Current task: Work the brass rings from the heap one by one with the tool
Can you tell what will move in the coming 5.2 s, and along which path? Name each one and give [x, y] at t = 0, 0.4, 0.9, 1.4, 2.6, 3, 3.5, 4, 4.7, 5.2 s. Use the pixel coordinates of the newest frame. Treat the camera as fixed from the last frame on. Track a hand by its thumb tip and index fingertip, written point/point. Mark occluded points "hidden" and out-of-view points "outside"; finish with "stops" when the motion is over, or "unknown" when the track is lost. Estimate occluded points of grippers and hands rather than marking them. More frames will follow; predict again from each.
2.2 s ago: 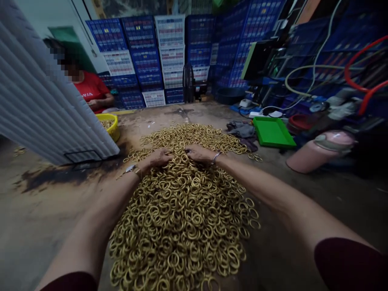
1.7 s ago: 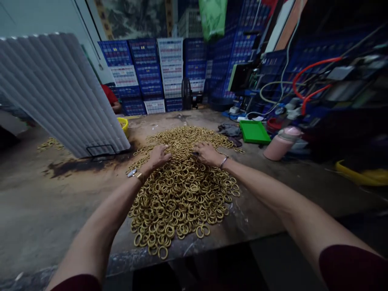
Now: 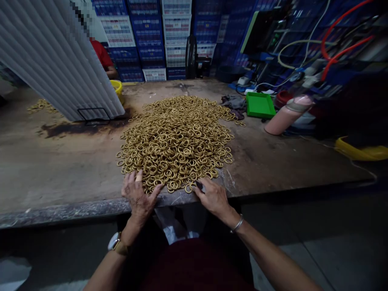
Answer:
small dark hand tool: [199, 186] [198, 184] [205, 190] [198, 200] [195, 203] [189, 209] [194, 188] [191, 187] [195, 197] [193, 197]
brass ring: [195, 188] [195, 188] [196, 189] [185, 199] [184, 203] [183, 203] hidden hidden hidden hidden
brass ring: [189, 188] [189, 188] [189, 188] [189, 188] [189, 188] [189, 188] [189, 188] [186, 192] [182, 199] [182, 201]
left hand: [159, 183]/[141, 170] [184, 234]/[185, 232] [180, 227]/[184, 224] [181, 200]/[183, 205] [185, 207]/[187, 210] [184, 209]/[185, 212] [182, 211]/[185, 219] [178, 202]/[179, 209] [179, 202]/[182, 205] [184, 203]/[183, 207]
right hand: [196, 188]/[197, 186] [197, 187]/[197, 183] [198, 187]/[197, 187] [189, 199]/[187, 198] [191, 205]/[187, 204] [192, 212]/[184, 211] [192, 191]/[192, 189] [190, 190]/[191, 187] [183, 197]/[186, 199] [183, 197]/[186, 201]

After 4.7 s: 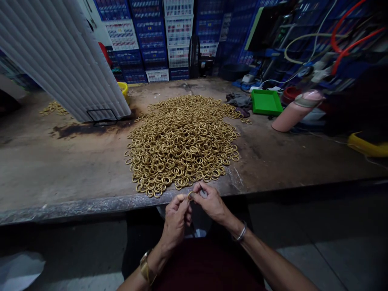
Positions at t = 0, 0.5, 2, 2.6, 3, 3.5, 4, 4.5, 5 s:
small dark hand tool: [203, 193] [201, 194] [194, 187] [187, 184] [196, 183] [195, 188] [189, 198] [190, 184] [189, 184]
handful of brass rings: hidden hidden hidden [169, 209] hidden hidden hidden [176, 213] [173, 207]
left hand: [188, 197]/[190, 201] [193, 199]/[192, 203] [186, 204]/[188, 210] [171, 192]/[173, 200] [183, 190]/[183, 190] [185, 194]/[186, 201] [184, 194]/[183, 200] [179, 197]/[181, 202] [175, 192]/[177, 195]
right hand: [192, 193]/[195, 195] [192, 193]/[195, 197] [196, 191]/[192, 187] [186, 186]/[183, 186] [186, 190]/[187, 193] [185, 189]/[188, 193] [193, 202]/[187, 201] [190, 187]/[189, 181] [190, 186]/[188, 183]

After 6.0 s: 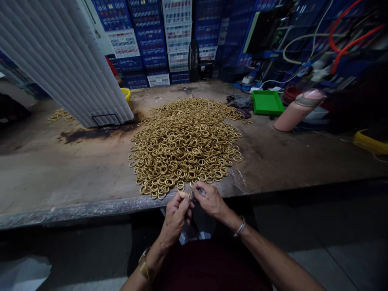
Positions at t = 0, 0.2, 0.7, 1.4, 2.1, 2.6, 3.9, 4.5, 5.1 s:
small dark hand tool: [201, 192] [194, 198] [193, 200] [192, 174] [207, 170] [205, 176] [194, 191] [190, 177] [201, 174]
brass ring: hidden hidden hidden hidden [197, 177] [190, 181] [189, 188] hidden hidden
handful of brass rings: hidden hidden hidden [180, 214] hidden hidden hidden [180, 210] [180, 203]
left hand: [189, 196]/[191, 204] [189, 195]/[190, 203] [188, 201]/[187, 209] [182, 200]/[185, 196] [185, 178]/[185, 177] [190, 183]/[192, 185] [191, 192]/[190, 195] [183, 195]/[185, 198] [184, 188]/[184, 192]
right hand: [193, 190]/[194, 195] [195, 201]/[192, 203] [194, 203]/[192, 206] [194, 177]/[191, 171] [196, 172]/[196, 173] [192, 177]/[192, 178] [199, 192]/[194, 190] [190, 179]/[192, 177] [197, 174]/[197, 177]

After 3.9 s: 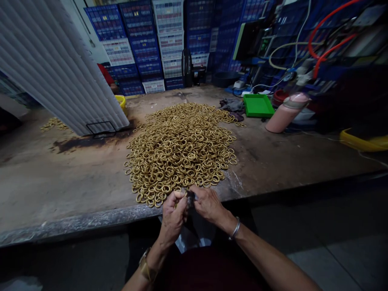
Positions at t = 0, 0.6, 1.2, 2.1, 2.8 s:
small dark hand tool: [192, 197] [187, 182] [198, 179] [198, 190] [194, 199]
left hand: [188, 198]/[187, 202] [180, 201]/[182, 205] [181, 195]/[181, 199] [189, 196]/[190, 196] [186, 198]/[186, 204]
right hand: [197, 198]/[191, 196] [187, 185]/[189, 183] [194, 179]/[194, 182] [188, 191]/[192, 196] [193, 200]/[191, 203]

